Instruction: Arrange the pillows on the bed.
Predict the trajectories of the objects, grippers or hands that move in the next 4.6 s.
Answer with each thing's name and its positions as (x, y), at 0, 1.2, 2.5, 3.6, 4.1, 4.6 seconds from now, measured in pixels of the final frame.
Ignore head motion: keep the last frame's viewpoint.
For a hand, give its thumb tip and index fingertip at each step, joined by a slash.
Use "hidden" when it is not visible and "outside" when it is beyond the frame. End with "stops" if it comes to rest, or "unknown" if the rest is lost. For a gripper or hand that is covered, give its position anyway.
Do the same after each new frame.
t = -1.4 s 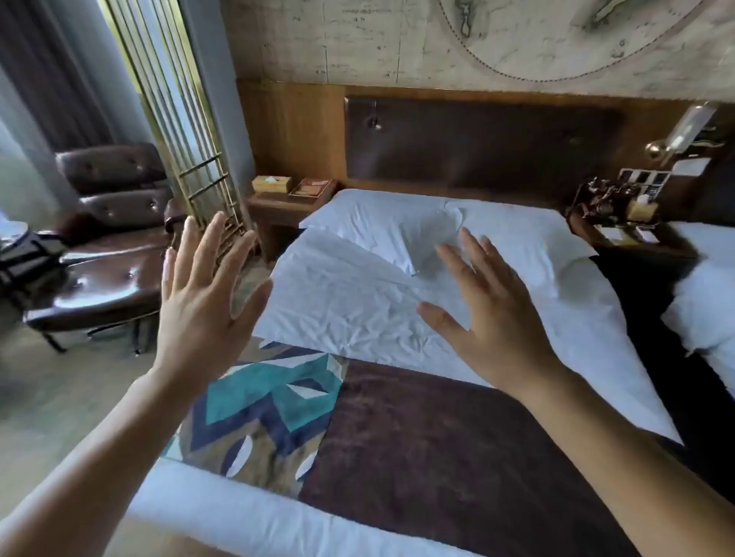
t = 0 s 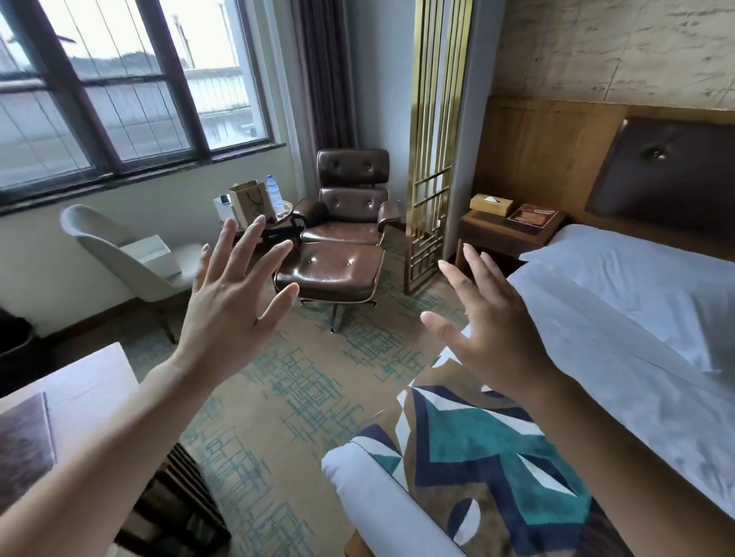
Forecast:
left hand: (290, 286)/(285, 243) (225, 176)/(231, 158) (411, 122)/(418, 111) (527, 122)/(536, 112) (573, 121)/(588, 117) (616, 144)/(631, 141)
right hand: (429, 311)/(443, 261) (284, 186)/(303, 168) (439, 131)/(459, 125) (548, 132)/(569, 129) (586, 132)/(610, 131) (634, 162)/(660, 165)

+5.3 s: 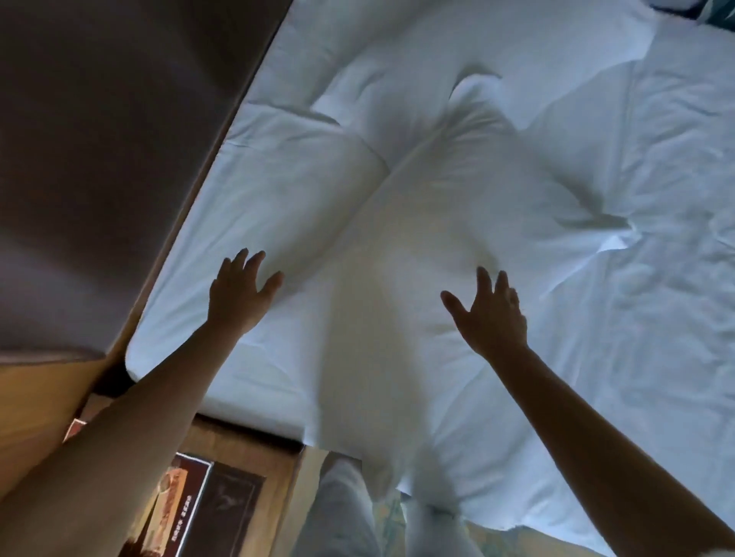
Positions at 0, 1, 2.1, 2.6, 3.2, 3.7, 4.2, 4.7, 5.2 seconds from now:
white pillow: (413, 264) (430, 280) (452, 287) (488, 296) (491, 320) (467, 307) (393, 276) (285, 260) (189, 296)
left hand: (281, 274)/(261, 255) (338, 298)/(328, 310) (410, 448)/(357, 442) (378, 528)/(348, 467) outside/(362, 556) outside/(294, 516) (195, 486)/(195, 448) outside outside
right hand: (445, 293)/(485, 266) (478, 333)/(481, 357) (570, 323)/(581, 267) (499, 401)/(496, 349) (529, 402)/(588, 399) (482, 408)/(479, 410) (384, 288)/(389, 297) (232, 265)/(250, 272) (39, 334)/(96, 339)

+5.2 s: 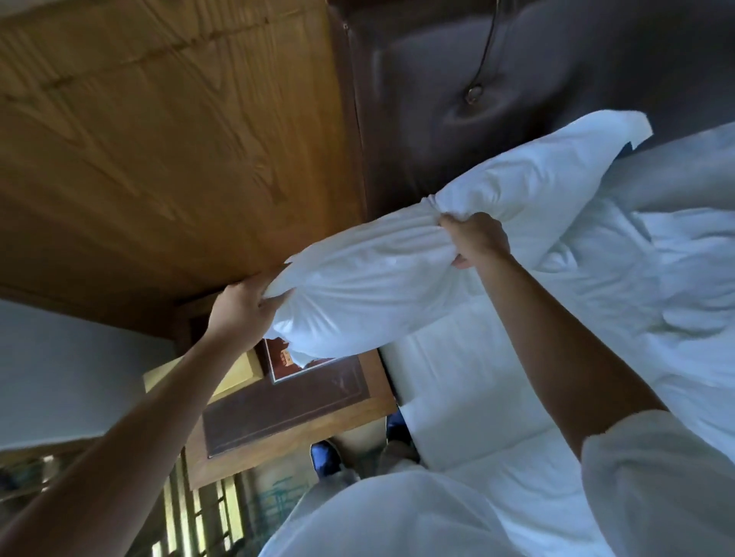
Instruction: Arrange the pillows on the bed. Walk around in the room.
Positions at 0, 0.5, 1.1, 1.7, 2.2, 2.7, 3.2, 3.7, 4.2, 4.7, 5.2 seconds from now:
white pillow: (436, 253) (438, 247) (405, 267) (392, 270) (378, 283) (378, 283) (378, 283) (378, 283) hidden hidden hidden
left hand: (290, 286)/(289, 265) (303, 278)/(304, 276) (243, 249)/(244, 249) (232, 265)/(212, 268) (214, 195)/(205, 148) (227, 215)/(235, 84) unknown
right hand: (442, 213)/(452, 239) (465, 219)/(467, 235) (426, 202)/(437, 227) (407, 215)/(412, 245) (397, 182)/(418, 144) (429, 474)/(640, 320) unknown

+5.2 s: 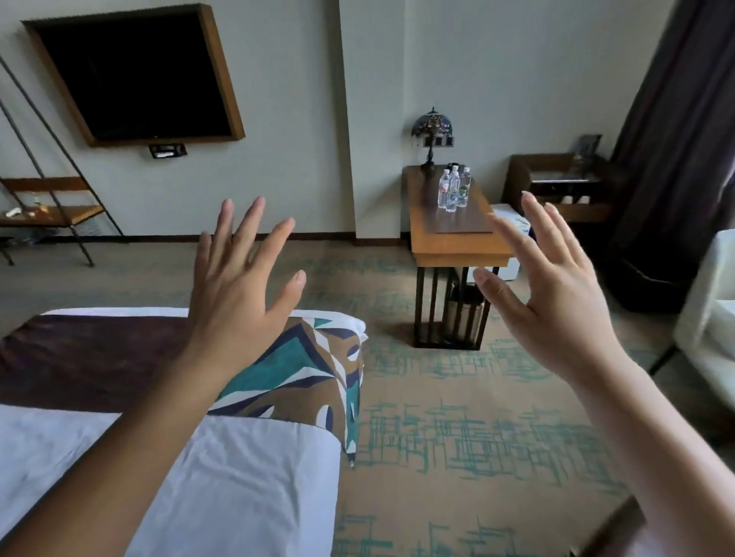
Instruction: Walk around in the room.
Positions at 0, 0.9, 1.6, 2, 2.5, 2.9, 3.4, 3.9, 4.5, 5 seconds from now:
left hand: (295, 271)/(285, 223) (400, 187)/(395, 164) (375, 147)/(369, 132) (371, 133)/(363, 120) (329, 134)/(320, 125) (292, 123)/(282, 115) (248, 124)/(237, 116) (202, 126)/(188, 120) (127, 119)/(111, 113) (79, 124)/(62, 117)
right hand: (484, 270)/(496, 214) (512, 195)/(523, 169) (444, 148)/(448, 130) (430, 132)/(433, 120) (380, 131)/(379, 120) (335, 118)/(334, 108) (285, 118)/(281, 109) (235, 119)/(227, 112) (168, 118)/(159, 110) (118, 118)/(108, 112)

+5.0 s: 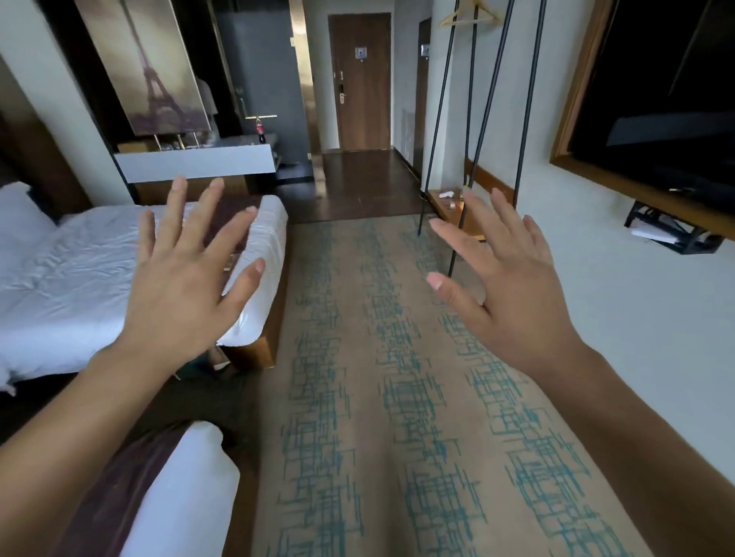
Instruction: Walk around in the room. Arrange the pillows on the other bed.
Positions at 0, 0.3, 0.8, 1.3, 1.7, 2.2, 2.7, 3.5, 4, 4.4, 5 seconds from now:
left hand: (252, 260)/(242, 211) (250, 218)/(239, 186) (205, 167)/(197, 146) (178, 156)/(168, 140) (129, 156)/(110, 142) (39, 178)/(16, 167) outside outside outside outside outside
right hand: (437, 271)/(439, 220) (379, 215)/(377, 185) (290, 163)/(291, 144) (248, 152)/(248, 135) (203, 148)/(199, 137) (119, 165)/(110, 153) (13, 164)/outside outside outside outside outside

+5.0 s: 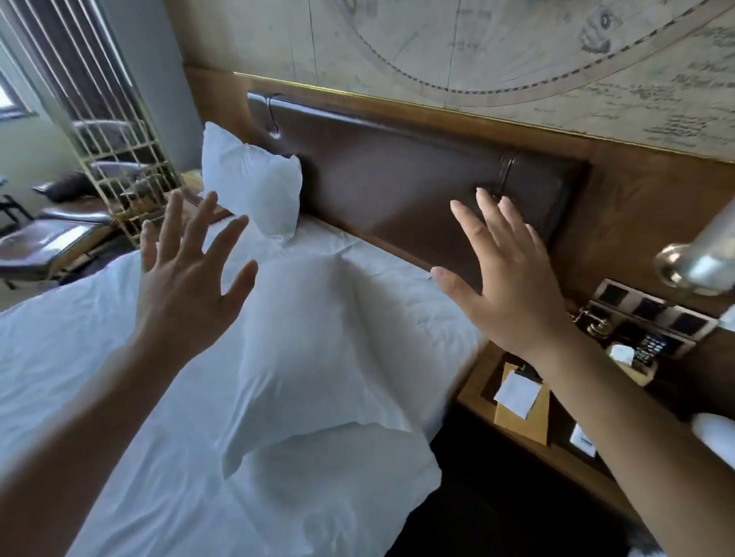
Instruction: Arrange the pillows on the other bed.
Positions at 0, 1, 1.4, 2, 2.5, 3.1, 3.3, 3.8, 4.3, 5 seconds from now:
white pillow: (304, 350) (304, 350) (309, 322) (319, 312) (338, 275) (364, 281) (371, 280) (370, 282) (374, 277) (399, 265)
left hand: (250, 265)/(235, 221) (256, 321)/(229, 311) (256, 357)/(229, 387) (282, 342)/(281, 358) (363, 313)/(365, 330) (368, 259)/(347, 283) (392, 270)/(370, 291) (381, 280)/(350, 298) (394, 277)/(359, 289) (387, 258)/(373, 274)
right hand: (439, 266)/(458, 205) (352, 293)/(363, 276) (344, 333)/(361, 339) (360, 343)/(375, 350) (330, 296)/(344, 276) (378, 296)/(385, 283) (385, 302)/(401, 290) (410, 348)/(428, 340) (396, 353)/(427, 328) (453, 291)/(458, 299)

